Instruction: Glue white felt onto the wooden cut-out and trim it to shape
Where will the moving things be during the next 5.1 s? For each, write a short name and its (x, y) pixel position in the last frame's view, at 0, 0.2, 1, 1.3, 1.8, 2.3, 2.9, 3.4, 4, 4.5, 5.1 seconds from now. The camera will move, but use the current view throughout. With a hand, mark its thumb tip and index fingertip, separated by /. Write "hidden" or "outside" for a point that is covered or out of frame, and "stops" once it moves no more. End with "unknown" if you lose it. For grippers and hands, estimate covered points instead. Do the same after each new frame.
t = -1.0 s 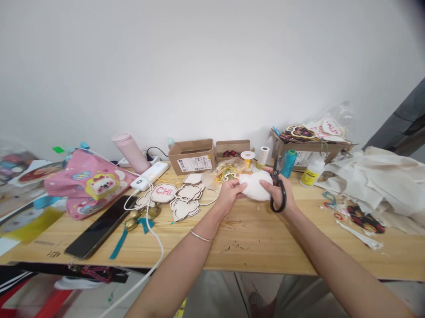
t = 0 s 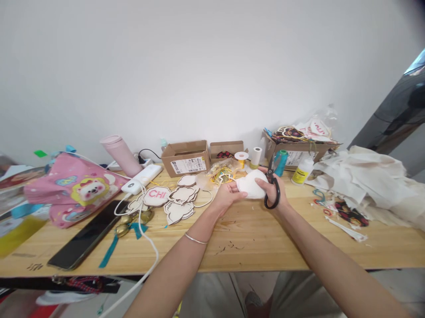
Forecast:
white felt-covered wooden cut-out: (252, 185) (251, 186) (238, 188) (238, 193) (239, 196) (237, 196) (240, 199) (247, 185) (244, 185) (241, 189) (238, 196)
black scissors: (272, 183) (270, 183) (255, 183) (258, 188) (257, 190) (254, 190) (256, 192) (267, 181) (266, 182) (263, 183) (258, 186)
left hand: (251, 195)/(250, 183) (251, 195)/(248, 182) (240, 184)/(235, 177) (230, 174)/(232, 185) (238, 179)/(234, 186) (242, 184)/(234, 186) (244, 184)/(235, 189) (242, 185)/(241, 178) (240, 183)/(239, 178) (238, 182)/(236, 178) (238, 179)/(237, 185)
right hand: (256, 178)/(259, 169) (254, 180)/(256, 172) (241, 185)/(242, 174) (243, 188)/(243, 178) (242, 190)/(242, 179) (241, 190)/(241, 181) (241, 194)/(240, 180) (253, 178)/(256, 169) (251, 179)/(252, 171) (247, 187)/(248, 176) (243, 192)/(242, 178)

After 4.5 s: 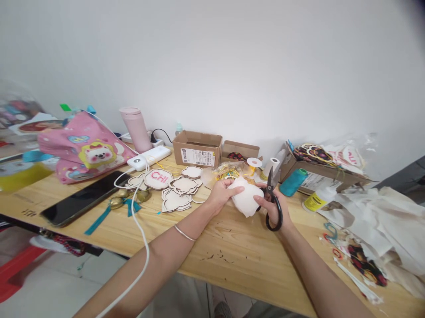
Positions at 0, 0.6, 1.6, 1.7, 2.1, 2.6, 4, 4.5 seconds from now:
white felt-covered wooden cut-out: (246, 198) (241, 204) (251, 194) (252, 194) (248, 196) (250, 203) (251, 187) (250, 184)
left hand: (245, 189)/(244, 184) (246, 186)/(243, 192) (251, 192)/(255, 193) (253, 198)/(256, 194) (258, 209)/(255, 195) (254, 195)/(252, 197) (256, 196)/(251, 190) (254, 193)/(250, 186)
right hand: (254, 197)/(256, 185) (248, 202)/(250, 186) (260, 191)/(265, 182) (261, 191)/(264, 182) (248, 197)/(253, 184) (255, 195)/(257, 186) (258, 189)/(266, 178) (267, 186)/(272, 175)

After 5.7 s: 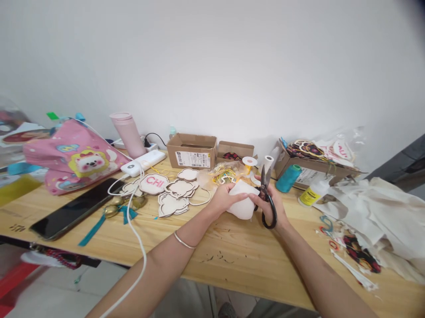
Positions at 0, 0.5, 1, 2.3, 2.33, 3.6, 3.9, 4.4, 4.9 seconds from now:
white felt-covered wooden cut-out: (242, 201) (240, 202) (240, 205) (241, 201) (241, 201) (244, 188) (246, 188) (244, 189) (247, 191)
left hand: (249, 194)/(245, 189) (244, 186)/(243, 192) (243, 184)/(242, 195) (240, 182)/(238, 189) (241, 184)/(239, 189) (245, 189)/(243, 182) (249, 197)/(243, 181) (241, 182)/(242, 184) (250, 194)/(248, 187)
right hand: (248, 195)/(253, 177) (246, 198)/(249, 178) (245, 200)/(247, 179) (246, 197)/(251, 176) (246, 198)/(252, 176) (250, 192)/(255, 177) (252, 191)/(257, 177) (256, 188)/(261, 175) (253, 191)/(258, 177)

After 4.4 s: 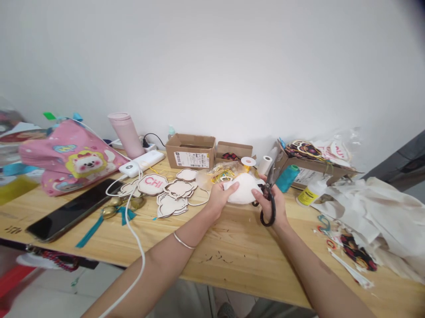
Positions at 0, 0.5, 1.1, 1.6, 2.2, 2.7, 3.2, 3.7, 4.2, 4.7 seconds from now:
white felt-covered wooden cut-out: (242, 189) (246, 191) (233, 187) (231, 184) (243, 192) (244, 186) (229, 175) (232, 177) stops
black scissors: (267, 193) (270, 193) (265, 193) (259, 200) (268, 195) (273, 193) (256, 198) (259, 199) (259, 200) hidden
left hand: (240, 183)/(241, 185) (248, 194)/(247, 187) (241, 184)/(241, 174) (239, 180)/(237, 172) (247, 193)/(253, 191) (248, 191)/(247, 179) (234, 178)/(234, 171) (239, 181)/(231, 168) (239, 182)/(232, 170) (238, 182)/(234, 172)
right hand: (254, 188)/(260, 175) (252, 191)/(257, 177) (255, 193)/(249, 184) (247, 200)/(249, 205) (256, 189)/(250, 184) (256, 191)/(258, 179) (242, 198)/(240, 193) (250, 192)/(254, 207) (249, 192)/(250, 203) unknown

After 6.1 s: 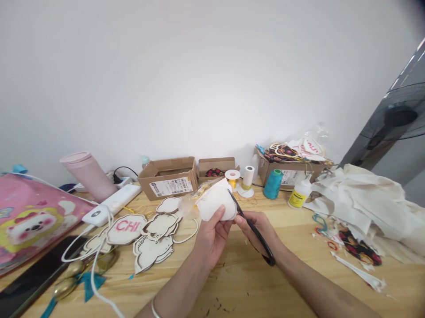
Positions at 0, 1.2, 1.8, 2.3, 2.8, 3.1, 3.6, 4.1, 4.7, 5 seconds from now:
left hand: (223, 206)/(218, 193) (226, 207)/(220, 192) (225, 206)/(218, 189) (227, 206)/(219, 189) (227, 207)/(222, 190) (226, 208)/(219, 189) (220, 202)/(214, 188) (220, 202)/(212, 186) (228, 207)/(219, 190) (227, 207)/(219, 190)

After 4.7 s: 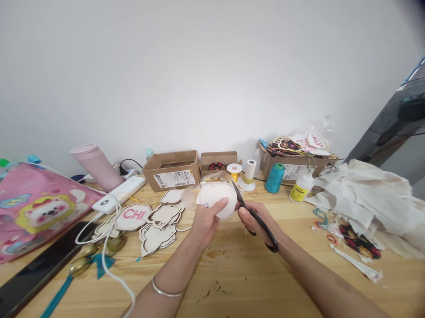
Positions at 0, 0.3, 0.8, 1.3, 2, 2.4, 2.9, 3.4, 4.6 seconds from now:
left hand: (228, 198)/(220, 182) (227, 198)/(220, 182) (227, 197)/(222, 183) (226, 200)/(221, 188) (225, 202)/(219, 191) (225, 201)/(219, 191) (227, 203)/(222, 194) stops
right hand: (239, 209)/(241, 219) (239, 208)/(241, 219) (238, 210)/(246, 220) (239, 214)/(244, 220) (239, 212)/(252, 222) (243, 216)/(241, 222) (243, 222)/(238, 219) (237, 219)/(246, 222) (243, 222)/(239, 219)

